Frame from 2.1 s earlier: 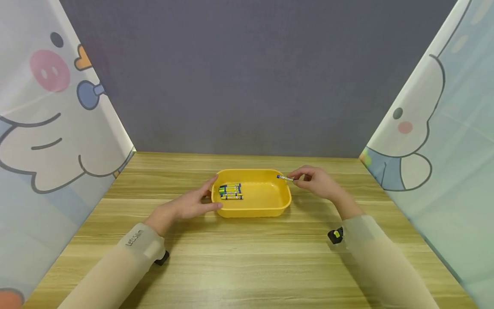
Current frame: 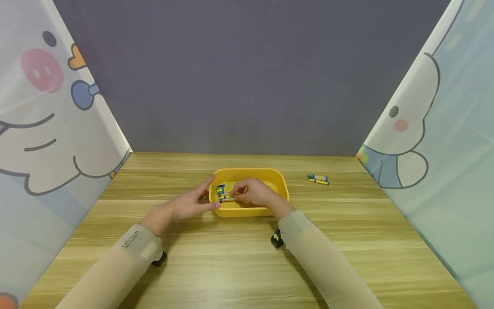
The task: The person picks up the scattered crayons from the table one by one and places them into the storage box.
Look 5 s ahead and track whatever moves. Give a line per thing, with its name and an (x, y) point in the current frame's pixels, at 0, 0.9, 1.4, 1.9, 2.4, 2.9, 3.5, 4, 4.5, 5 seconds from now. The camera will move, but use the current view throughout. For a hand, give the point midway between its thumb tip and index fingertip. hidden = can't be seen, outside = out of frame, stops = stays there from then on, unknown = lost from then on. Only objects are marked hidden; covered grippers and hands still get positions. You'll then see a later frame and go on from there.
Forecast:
yellow crayon: (320, 182) (319, 182) (319, 182) (320, 183) (318, 189) (310, 182) (272, 175) (242, 188) (229, 196) (229, 202)
right hand: (231, 200) (303, 172) (326, 183) (327, 186) (325, 191) (317, 185) (278, 177) (244, 191) (230, 198) (231, 204)

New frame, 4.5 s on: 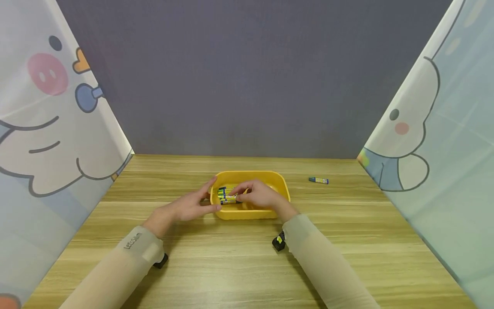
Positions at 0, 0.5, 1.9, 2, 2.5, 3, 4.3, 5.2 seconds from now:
blue crayon: (319, 181) (319, 181) hidden hidden (319, 180) (319, 181) (294, 175) (249, 177)
right hand: (231, 200) (232, 206) (284, 169) (296, 169) (326, 179) (327, 184) (300, 178) (252, 179)

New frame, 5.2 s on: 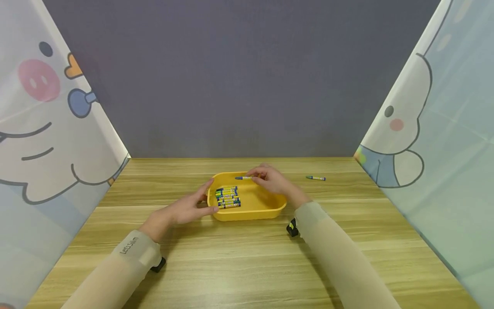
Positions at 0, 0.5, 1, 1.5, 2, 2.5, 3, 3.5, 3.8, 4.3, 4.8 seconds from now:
blue crayon: (245, 178) (246, 186) (248, 191) stops
green crayon: (316, 178) (316, 178) (316, 178) (316, 178) (316, 178) (316, 178) (316, 178) (316, 178) (312, 179) (284, 174) (257, 180)
right hand: (248, 180) (249, 186) (251, 193) (250, 192) (250, 182) (284, 165) (321, 179) (322, 181) (318, 181) (290, 177) (262, 183)

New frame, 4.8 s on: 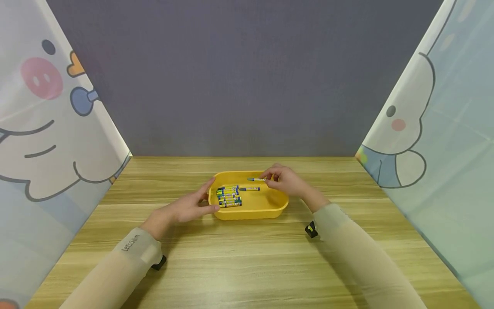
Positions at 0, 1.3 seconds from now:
green crayon: (258, 179) (249, 192)
right hand: (263, 182) (253, 195)

